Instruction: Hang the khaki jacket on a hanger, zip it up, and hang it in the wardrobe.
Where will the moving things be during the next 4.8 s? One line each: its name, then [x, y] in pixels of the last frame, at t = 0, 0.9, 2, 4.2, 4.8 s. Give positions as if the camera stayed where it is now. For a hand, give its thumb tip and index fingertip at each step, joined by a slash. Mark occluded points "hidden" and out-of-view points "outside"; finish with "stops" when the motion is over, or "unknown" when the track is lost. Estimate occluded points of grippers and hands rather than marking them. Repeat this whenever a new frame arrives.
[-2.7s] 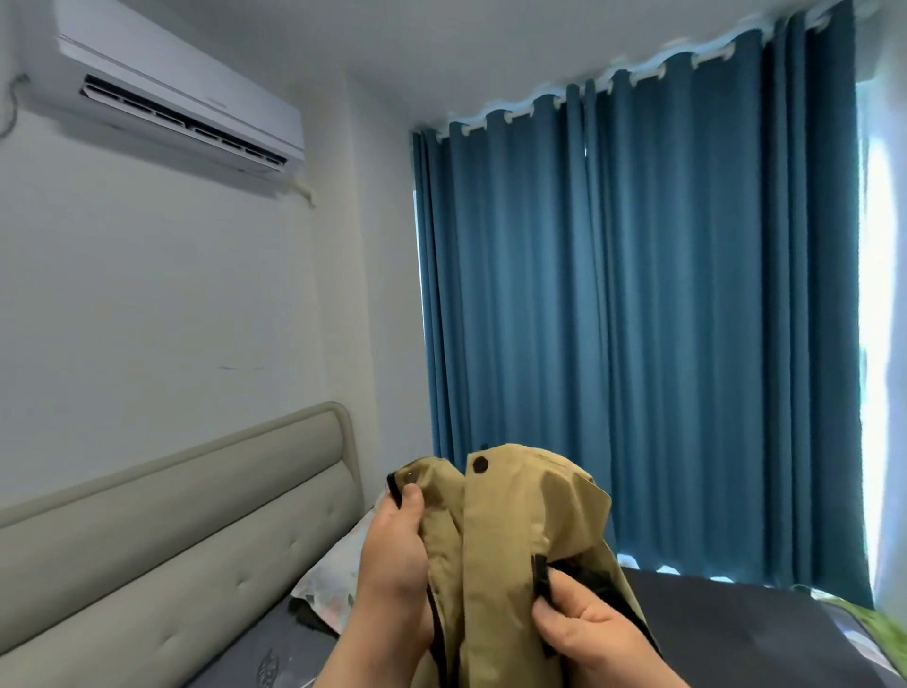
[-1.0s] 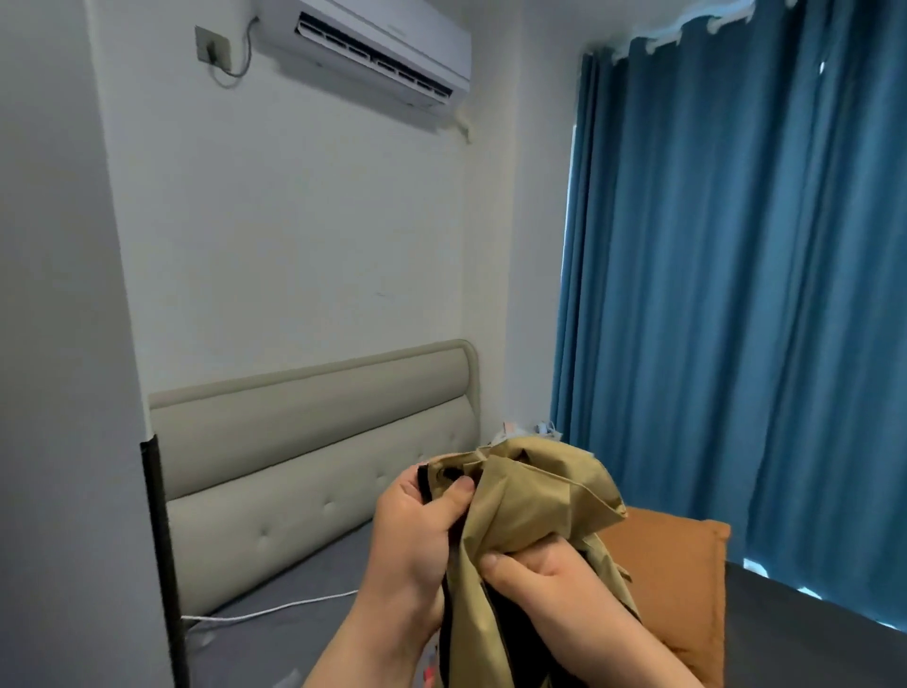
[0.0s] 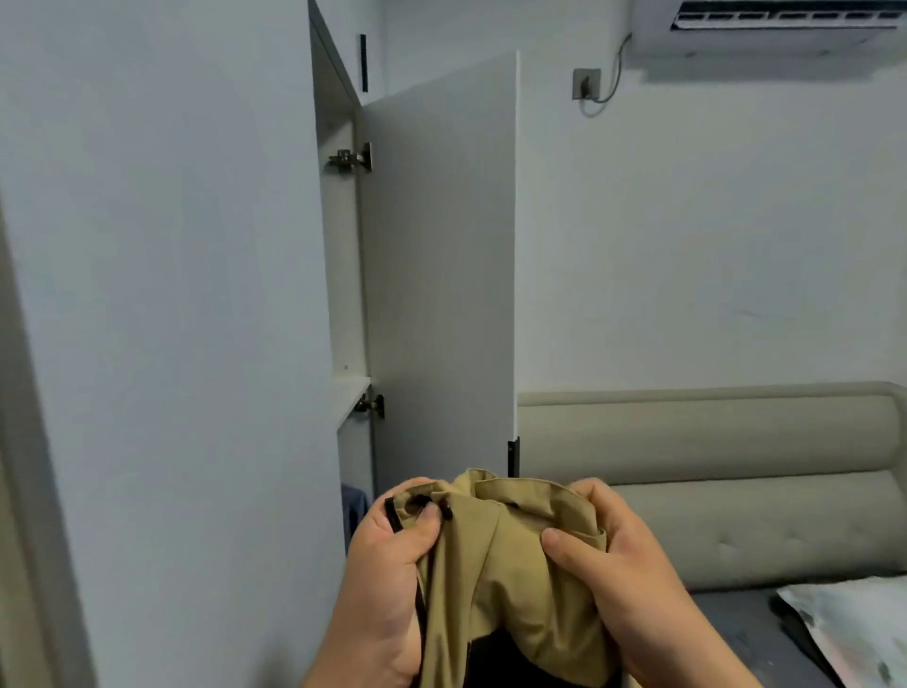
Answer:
khaki and black jacket: [503, 596] [450, 630] [418, 518] hidden [417, 559]
left hand: [435, 507]/[442, 485] [422, 561]/[425, 560] [384, 496]/[385, 496] unknown
right hand: [530, 537]/[543, 519] [457, 547]/[435, 533] [408, 467]/[400, 468] unknown

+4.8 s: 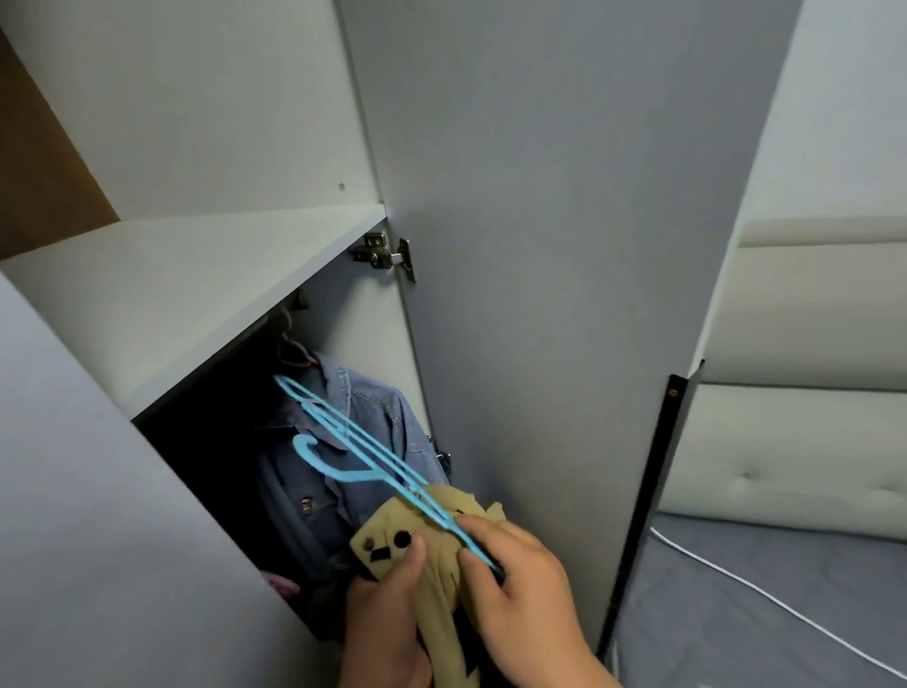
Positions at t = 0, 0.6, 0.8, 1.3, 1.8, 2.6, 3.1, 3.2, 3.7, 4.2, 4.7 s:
khaki and black jacket: [439, 589] outside hidden hidden hidden hidden hidden hidden hidden hidden hidden
light blue plastic hanger: [383, 465] outside hidden hidden hidden hidden hidden hidden hidden hidden hidden
left hand: [424, 542]/[436, 535] outside unknown

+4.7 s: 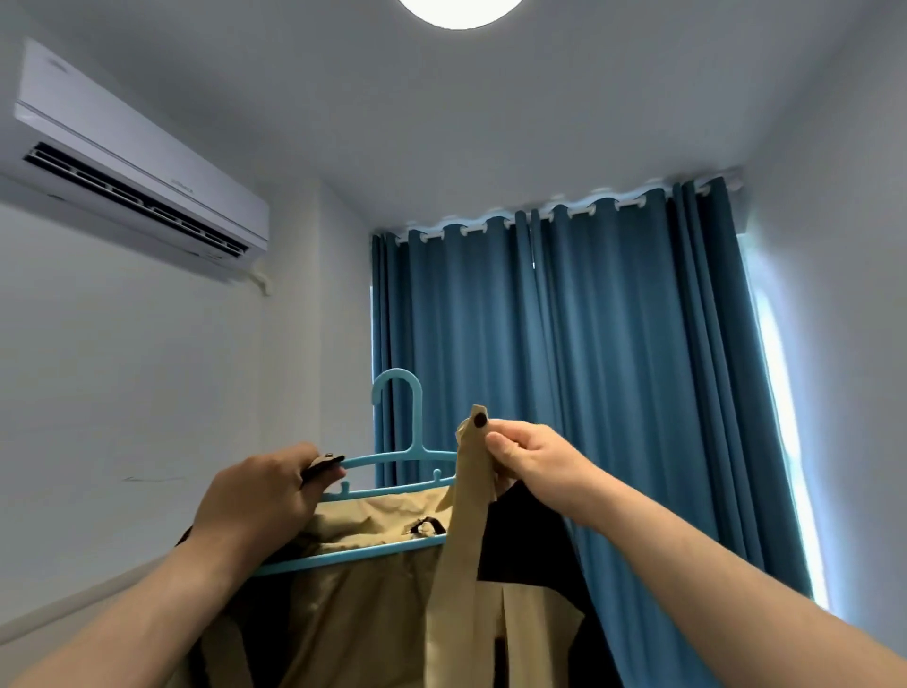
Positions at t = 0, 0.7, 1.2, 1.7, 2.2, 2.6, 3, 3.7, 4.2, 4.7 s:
khaki and black jacket: [411, 603] [393, 606] [408, 564] [417, 572] [409, 591] [440, 619] [431, 629] [427, 629] [409, 630] [398, 626]
light blue plastic hanger: [411, 504] [380, 561] [439, 462] [443, 479] [434, 509] [434, 542] [453, 557] [430, 558] [410, 542] [382, 529]
left hand: [339, 469]/[316, 485] [238, 402]/[240, 426] [273, 428]/[263, 417] [277, 481]/[305, 478] [303, 419]/[329, 456] [345, 527]/[353, 523] [345, 552]/[354, 562] [329, 576]/[342, 584] [318, 545]/[318, 548] [311, 525]/[311, 526]
right hand: [487, 435]/[463, 436] [472, 513]/[505, 523] [514, 456]/[551, 482] [519, 464]/[547, 483] [506, 495]/[538, 515] [501, 526]/[503, 523] [473, 531]/[476, 535] [477, 467]/[465, 467] [511, 516]/[521, 539] [476, 495]/[497, 519]

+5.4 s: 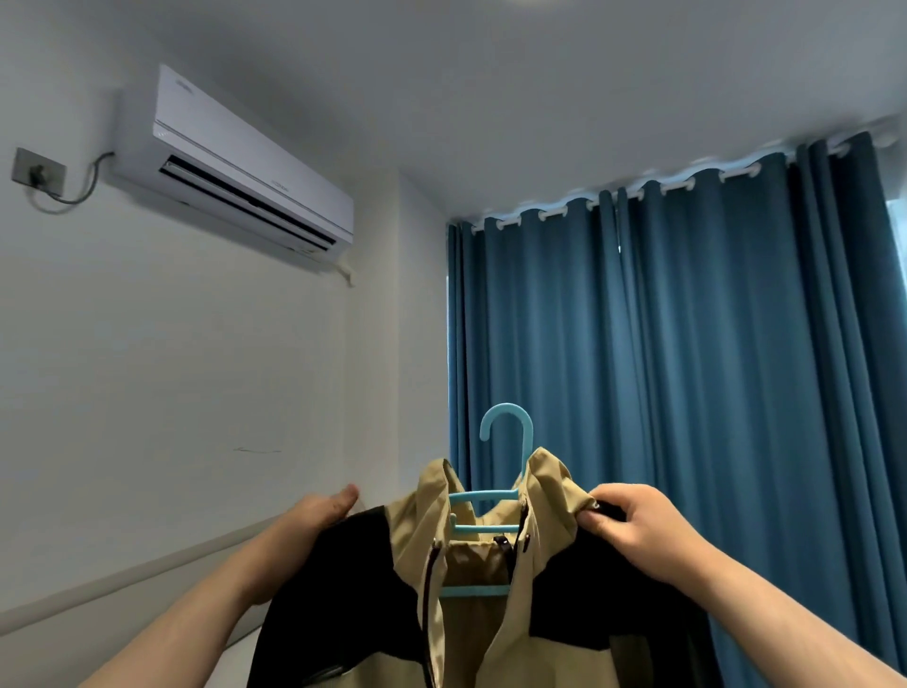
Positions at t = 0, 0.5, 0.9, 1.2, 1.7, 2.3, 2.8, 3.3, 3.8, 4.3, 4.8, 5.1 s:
khaki and black jacket: [482, 610] [487, 607] [490, 614] [497, 621] [495, 618] outside outside outside outside outside outside outside
light blue plastic hanger: [496, 525] [529, 508] [507, 521] [496, 537] [501, 525] [453, 614] outside outside outside outside outside outside
left hand: [368, 490]/[345, 539] [394, 502]/[352, 508] [396, 493]/[388, 508] [409, 528]/[408, 524] [394, 504]/[408, 508] [416, 657]/[366, 654] outside outside outside outside outside outside
right hand: [579, 518]/[577, 523] [587, 517]/[586, 517] [572, 523]/[564, 514] [573, 535]/[551, 523] [554, 541]/[539, 531] [496, 622]/[531, 636] outside outside outside outside outside outside

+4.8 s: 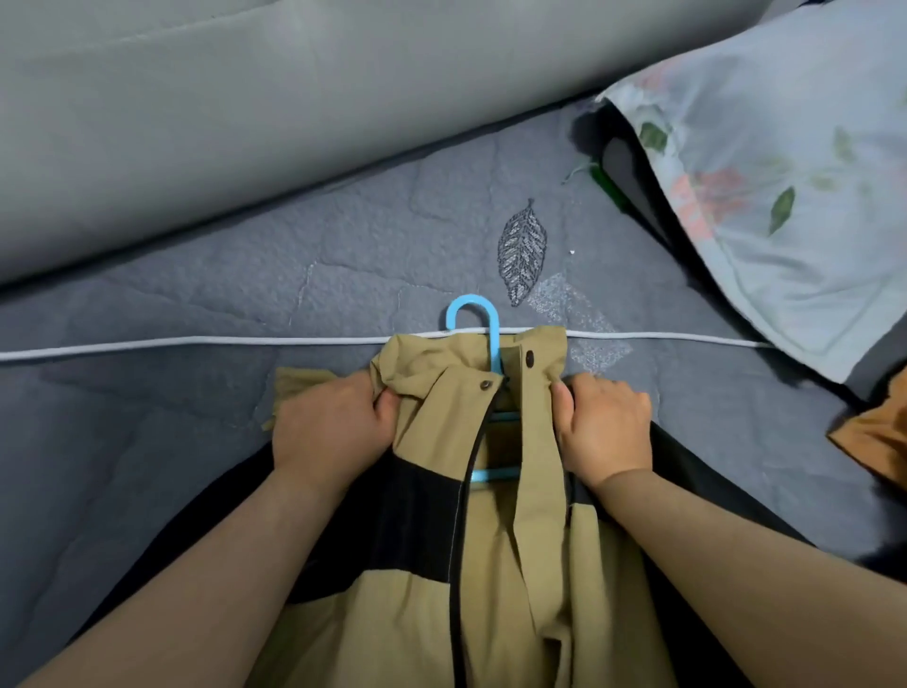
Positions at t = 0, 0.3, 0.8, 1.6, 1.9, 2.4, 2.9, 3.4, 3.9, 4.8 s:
khaki and black jacket: [475, 567] [479, 560] outside outside outside outside outside outside outside outside
light blue plastic hanger: [489, 362] [491, 363] [461, 349] stops
left hand: [387, 388]/[364, 417] [388, 371]/[360, 387] outside outside outside outside outside unknown
right hand: [561, 384]/[570, 411] [559, 369]/[569, 391] outside outside unknown

